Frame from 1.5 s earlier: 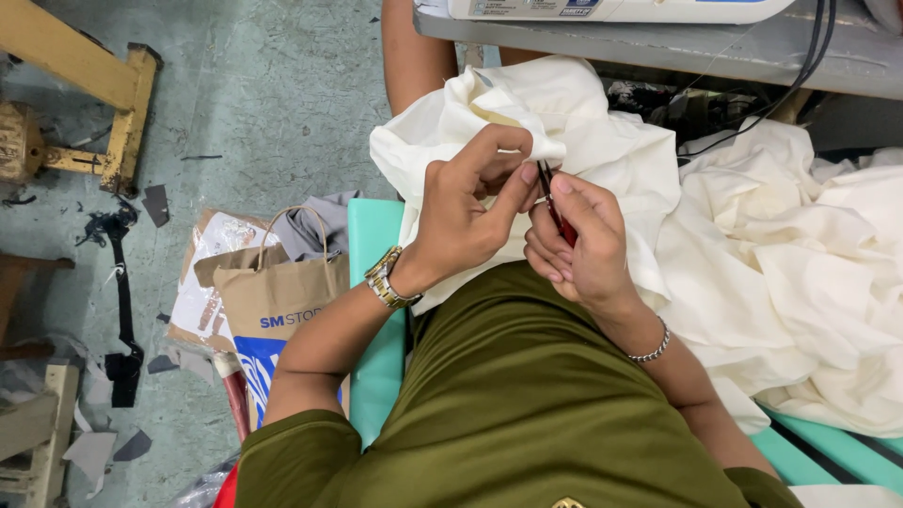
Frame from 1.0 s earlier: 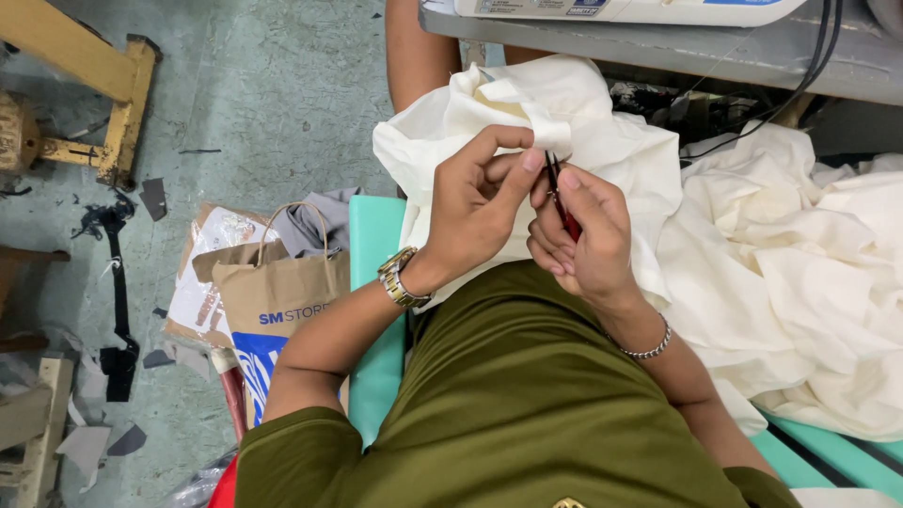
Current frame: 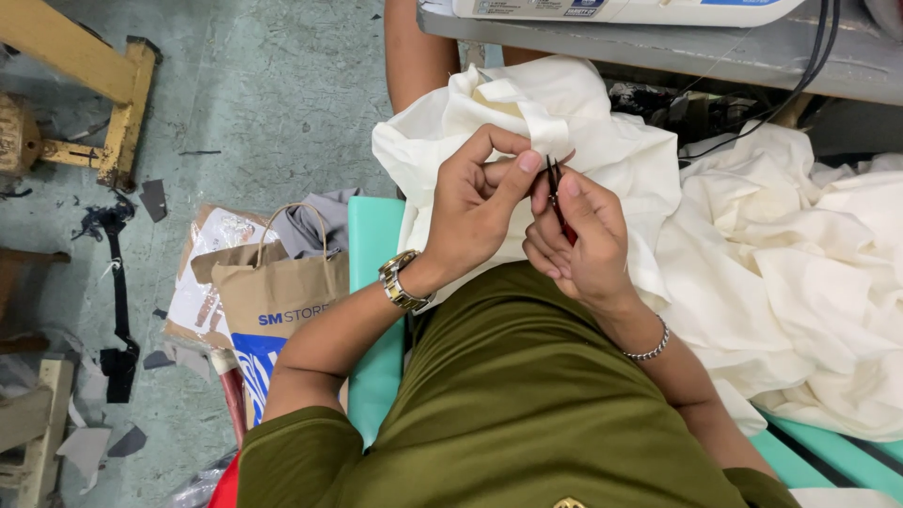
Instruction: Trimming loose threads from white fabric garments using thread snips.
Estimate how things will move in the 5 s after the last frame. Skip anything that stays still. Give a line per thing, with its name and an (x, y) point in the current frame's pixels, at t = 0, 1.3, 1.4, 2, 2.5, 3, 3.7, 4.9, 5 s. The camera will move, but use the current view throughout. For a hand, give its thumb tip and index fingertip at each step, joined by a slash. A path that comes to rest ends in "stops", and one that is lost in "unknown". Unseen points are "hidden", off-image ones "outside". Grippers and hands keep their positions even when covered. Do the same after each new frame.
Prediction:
red-handled thread snips: (557, 199) (553, 178) (553, 171) (545, 174) (547, 186) (547, 173) (548, 172) (578, 175) (580, 174)
left hand: (529, 156)/(540, 154) (534, 154)/(545, 156) (533, 154)/(544, 154) (526, 152)/(536, 155) (526, 149)/(538, 155) (530, 156)/(540, 164) (533, 156)/(540, 168) (528, 158)/(540, 179) (530, 160)/(542, 183)
right hand: (571, 177)/(537, 210) (565, 167)/(537, 205) (563, 166)/(540, 205) (555, 173)/(534, 212) (560, 174)/(529, 209) (560, 170)/(538, 212) (560, 171)/(536, 210) (558, 174)/(545, 179) (561, 175)/(549, 183)

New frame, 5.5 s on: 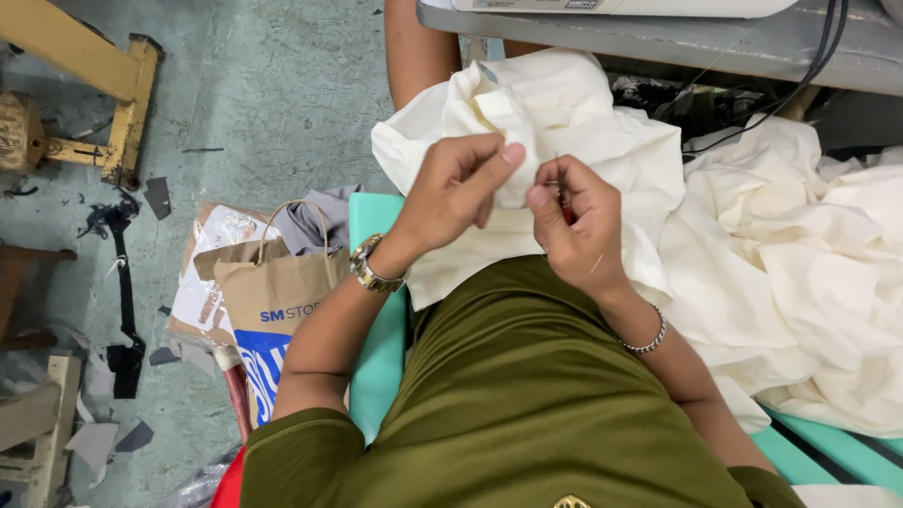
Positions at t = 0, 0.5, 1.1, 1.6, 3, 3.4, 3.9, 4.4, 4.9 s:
white fabric garment: (540, 137) (537, 153) (539, 148) (526, 155) (544, 130) stops
red-handled thread snips: (563, 198) (493, 246) (540, 224) (557, 201) (555, 198) (554, 195) (560, 196) (549, 179) (547, 170)
left hand: (511, 149)/(501, 190) (491, 159)/(501, 158) (502, 140)/(510, 135) (486, 124)/(488, 107) (535, 152)/(538, 150) (540, 150)/(543, 152) (535, 157)/(537, 151) (535, 150)/(539, 158) (532, 147)/(537, 157)
right hand: (537, 184)/(533, 190) (492, 243)/(495, 247) (507, 228)/(506, 238) (561, 182)/(529, 204) (571, 171)/(517, 195) (566, 169)/(518, 194) (571, 165)/(533, 204) (560, 166)/(532, 208) (558, 167)/(537, 211)

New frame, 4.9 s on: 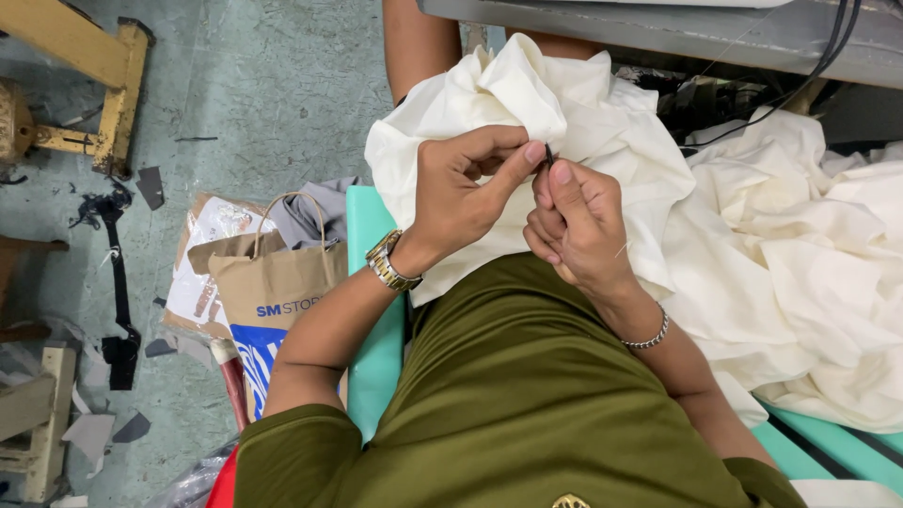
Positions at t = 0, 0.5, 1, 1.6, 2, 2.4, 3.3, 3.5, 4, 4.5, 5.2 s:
white fabric garment: (545, 124) (544, 124) (543, 123) (544, 124) (543, 124) (543, 124) (543, 136) (547, 137) (529, 146) (529, 140) (538, 130)
red-handled thread snips: (550, 165) (554, 183) (551, 164) (553, 163) (554, 162) (559, 184) (593, 163) (585, 172) (564, 191) (545, 202) (551, 190)
left hand: (536, 141)/(541, 152) (530, 139)/(535, 143) (532, 144)/(539, 148) (534, 146)/(538, 143) (535, 145)/(538, 146) (533, 146)/(540, 144) (531, 145)/(539, 149) (534, 154)/(545, 162) (501, 123)/(506, 150) (501, 121)/(496, 121) (533, 147)/(539, 141)
right hand: (562, 163)/(540, 207) (569, 161)/(533, 203) (564, 161)/(538, 204) (567, 162)/(542, 203) (568, 160)/(543, 204) (574, 157)/(542, 201) (575, 163)/(558, 162) (563, 165)/(549, 165) (538, 177)/(535, 185) (507, 192)/(525, 189) (560, 169)/(526, 179)

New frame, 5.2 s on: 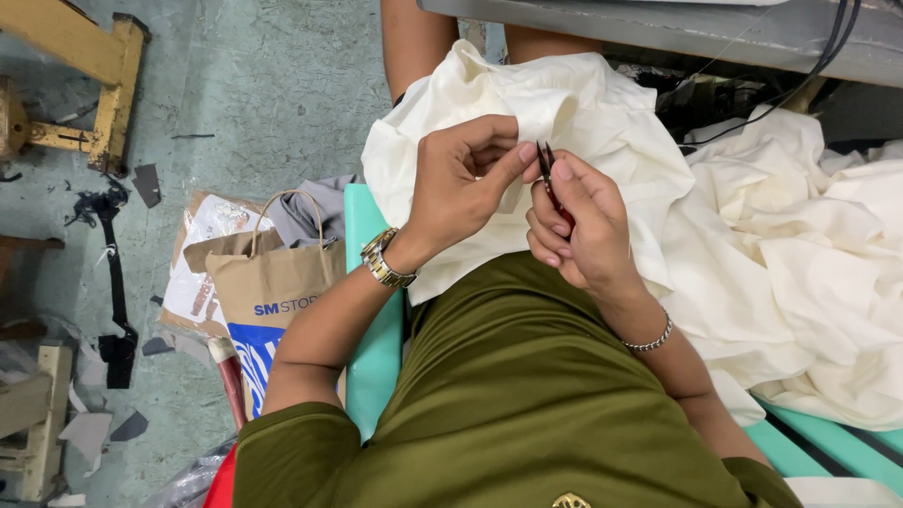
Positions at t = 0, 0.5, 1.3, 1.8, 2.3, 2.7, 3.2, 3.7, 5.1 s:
red-handled thread snips: (552, 188) (550, 189) (560, 186) (552, 161) (549, 159) (547, 158) (554, 181) (548, 158) (555, 166)

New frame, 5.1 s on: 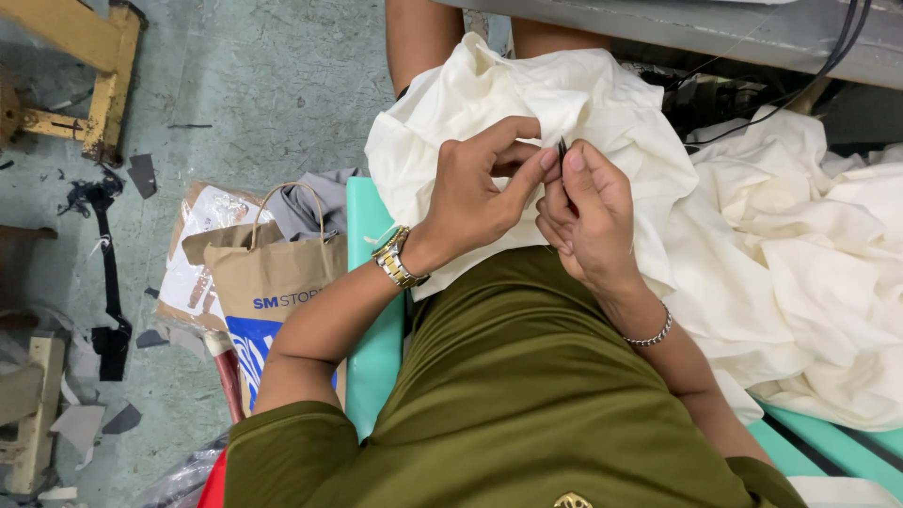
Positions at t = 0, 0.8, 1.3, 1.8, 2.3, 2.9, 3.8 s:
white fabric garment: (549, 123) (549, 122) (549, 124) (542, 128) (543, 149) (540, 156) (529, 167)
red-handled thread snips: (563, 162) (561, 165) (562, 159) (566, 179) (621, 177) (641, 223) (610, 237)
left hand: (542, 152)/(545, 143) (538, 153)/(540, 145) (536, 158)/(544, 149) (530, 146)/(534, 138) (514, 180)/(543, 168) (544, 235)/(548, 216) (492, 119)/(500, 125)
right hand: (578, 153)/(549, 179) (576, 155)/(547, 181) (577, 155)/(550, 180) (579, 157)/(547, 181) (589, 152)/(576, 134) (607, 194)/(608, 202) (598, 220)/(579, 218)

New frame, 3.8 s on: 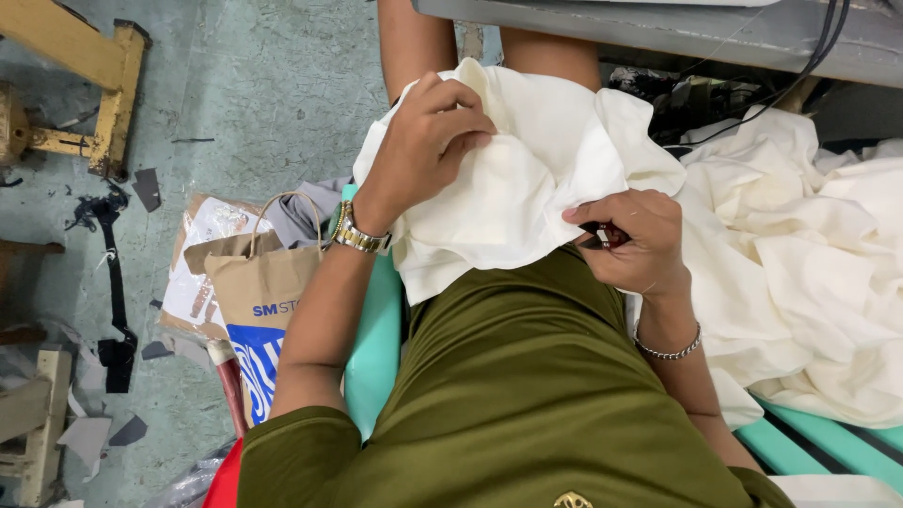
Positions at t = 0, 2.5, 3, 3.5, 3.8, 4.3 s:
white fabric garment: (522, 169) (566, 166) (594, 129) (577, 204) (541, 229) (525, 225)
left hand: (484, 124)/(492, 130) (472, 141)/(497, 135) (389, 183)/(375, 157) (625, 120)/(605, 140) (620, 177)/(619, 184) (610, 172)/(609, 178)

